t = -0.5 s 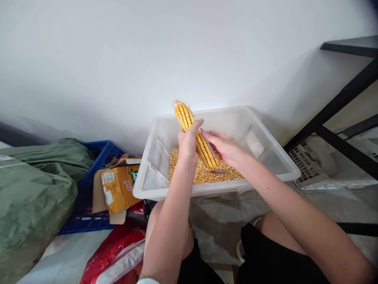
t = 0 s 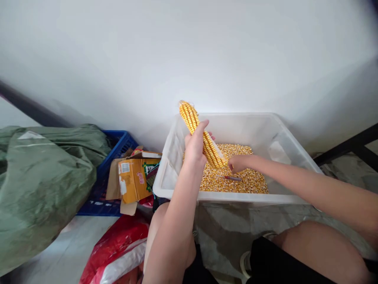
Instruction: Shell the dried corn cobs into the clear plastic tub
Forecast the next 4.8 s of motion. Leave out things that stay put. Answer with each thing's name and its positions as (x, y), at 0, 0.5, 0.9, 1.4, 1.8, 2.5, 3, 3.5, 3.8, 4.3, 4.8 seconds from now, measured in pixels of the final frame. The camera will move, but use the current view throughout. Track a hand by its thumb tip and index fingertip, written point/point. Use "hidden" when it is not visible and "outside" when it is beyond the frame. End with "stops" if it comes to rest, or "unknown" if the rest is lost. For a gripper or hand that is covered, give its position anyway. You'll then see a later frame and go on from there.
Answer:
dried yellow corn cob: (202, 136) (208, 138) (210, 137) (214, 136) (216, 134) (221, 131) (221, 130) (216, 129) (226, 129) (226, 129) (218, 128)
red-handled screwdriver: (231, 178) (238, 157) (246, 131) (253, 147) (251, 149) (253, 150) (246, 157) (241, 158) (249, 159) (246, 160) (235, 158)
left hand: (209, 119)/(204, 128) (216, 122)/(212, 130) (219, 121)/(214, 130) (225, 119)/(217, 129) (229, 120)/(220, 129) (236, 122)/(226, 131) (237, 123)/(226, 133) (231, 121)/(222, 132) (243, 127)/(231, 134) (244, 126)/(232, 132) (232, 120)/(223, 129)
right hand: (236, 173)/(235, 172) (233, 162)/(236, 160) (257, 135)/(251, 143) (258, 151)/(248, 148) (255, 150)/(250, 153) (256, 151)/(262, 163) (249, 158)/(263, 176) (246, 159)/(257, 178) (255, 163)/(262, 175) (251, 161)/(273, 179) (247, 161)/(246, 173)

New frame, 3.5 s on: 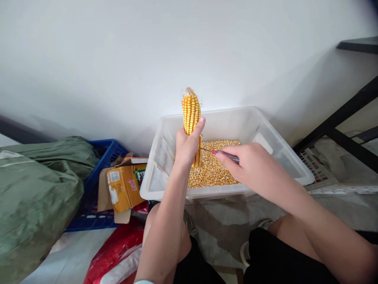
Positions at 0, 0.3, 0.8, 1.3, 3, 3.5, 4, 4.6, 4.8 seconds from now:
dried yellow corn cob: (193, 129) (201, 128) (202, 127) (194, 127) (217, 133) (221, 135) (223, 136) (207, 133) (200, 131)
red-handled screwdriver: (220, 153) (227, 153) (224, 155) (215, 154) hidden hidden hidden (233, 165) (233, 165)
left hand: (205, 120)/(200, 131) (216, 124)/(209, 131) (216, 123)/(208, 130) (205, 118)/(201, 128) (229, 122)/(225, 127) (237, 126)/(229, 142) (237, 130)/(228, 142) (220, 119)/(211, 133) (213, 117)/(204, 131)
right hand: (219, 154)/(231, 171) (228, 157)/(237, 167) (224, 155)/(244, 170) (221, 156)/(225, 167) (230, 123)/(212, 134) (227, 128)/(222, 141) (228, 130)/(227, 139) (220, 130)/(215, 137) (212, 144)/(209, 137)

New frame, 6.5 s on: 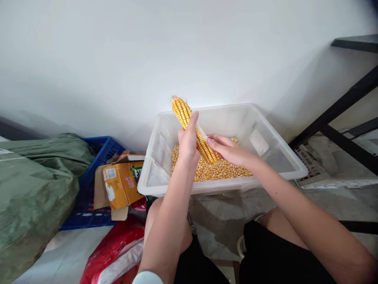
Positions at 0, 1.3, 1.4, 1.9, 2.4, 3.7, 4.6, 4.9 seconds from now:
dried yellow corn cob: (194, 131) (205, 128) (202, 129) (211, 130) (211, 133) (204, 135) (206, 137) (206, 138)
left hand: (199, 110)/(197, 120) (216, 111)/(211, 124) (211, 111)/(207, 122) (217, 115)/(215, 122) (228, 118)/(217, 131) (215, 117)/(210, 127) (224, 128)/(210, 134) (223, 129)/(209, 136)
right hand: (207, 140)/(201, 143) (217, 123)/(216, 140) (218, 123)/(215, 137) (219, 119)/(211, 138) (219, 123)/(219, 145) (210, 134)/(208, 145) (216, 135)/(216, 149) (216, 135)/(214, 150)

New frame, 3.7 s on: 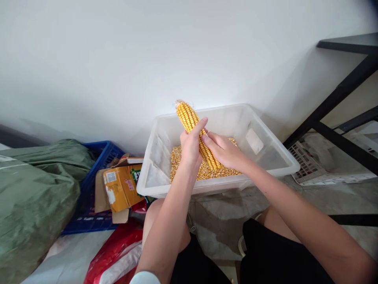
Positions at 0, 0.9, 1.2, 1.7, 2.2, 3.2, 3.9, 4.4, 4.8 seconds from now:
dried yellow corn cob: (198, 136) (201, 138) (201, 139) (201, 138) (188, 133) (194, 131) (188, 130) (193, 133) (193, 133)
left hand: (208, 119)/(203, 128) (216, 129)/(204, 135) (216, 130)/(204, 137) (214, 128)/(205, 134) (200, 120)/(193, 125) (215, 130)/(201, 133) (204, 123)/(198, 128) (207, 124)/(203, 131) (207, 124)/(202, 130)
right hand: (204, 135)/(202, 145) (210, 135)/(211, 149) (210, 136)/(209, 150) (208, 132)/(206, 143) (202, 141)/(202, 152) (208, 137)/(210, 151) (210, 129)/(207, 138) (205, 138)/(204, 138) (206, 141)/(202, 138)

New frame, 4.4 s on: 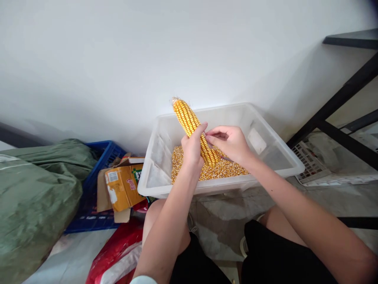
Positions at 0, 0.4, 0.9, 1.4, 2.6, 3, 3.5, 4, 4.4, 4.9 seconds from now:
dried yellow corn cob: (195, 133) (195, 133) (193, 127) (188, 131) (222, 136) (223, 135) (212, 135) (202, 133) stops
left hand: (209, 124)/(205, 131) (208, 124)/(203, 130) (209, 123)/(203, 133) (199, 121)/(196, 129) (236, 132)/(226, 138) (236, 132)/(228, 137) (212, 117)/(220, 123) (212, 118)/(207, 128) (218, 121)/(207, 126) (214, 119)/(207, 129)
right hand: (206, 138)/(205, 138) (208, 141)/(203, 138) (210, 133)/(210, 138) (214, 130)/(213, 136) (235, 107)/(215, 117) (237, 108)/(228, 125) (223, 107)/(211, 123) (205, 126)/(194, 128) (209, 126)/(201, 135) (211, 121)/(203, 133)

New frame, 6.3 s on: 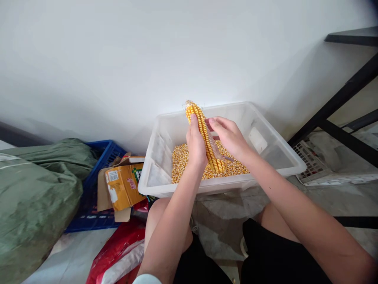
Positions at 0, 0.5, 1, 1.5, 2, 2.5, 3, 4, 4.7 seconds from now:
dried yellow corn cob: (205, 138) (205, 140) (204, 142) (202, 141) (199, 138) (180, 135) (174, 134) (177, 133) (178, 134)
red-handled screwdriver: (227, 159) (227, 159) (227, 159) (227, 159) (227, 159) (227, 159) (224, 151) (211, 140) (204, 144)
right hand: (210, 119)/(203, 126) (207, 130)/(205, 142) (207, 133)/(208, 143) (201, 129)/(194, 135) (200, 130)/(201, 145) unknown

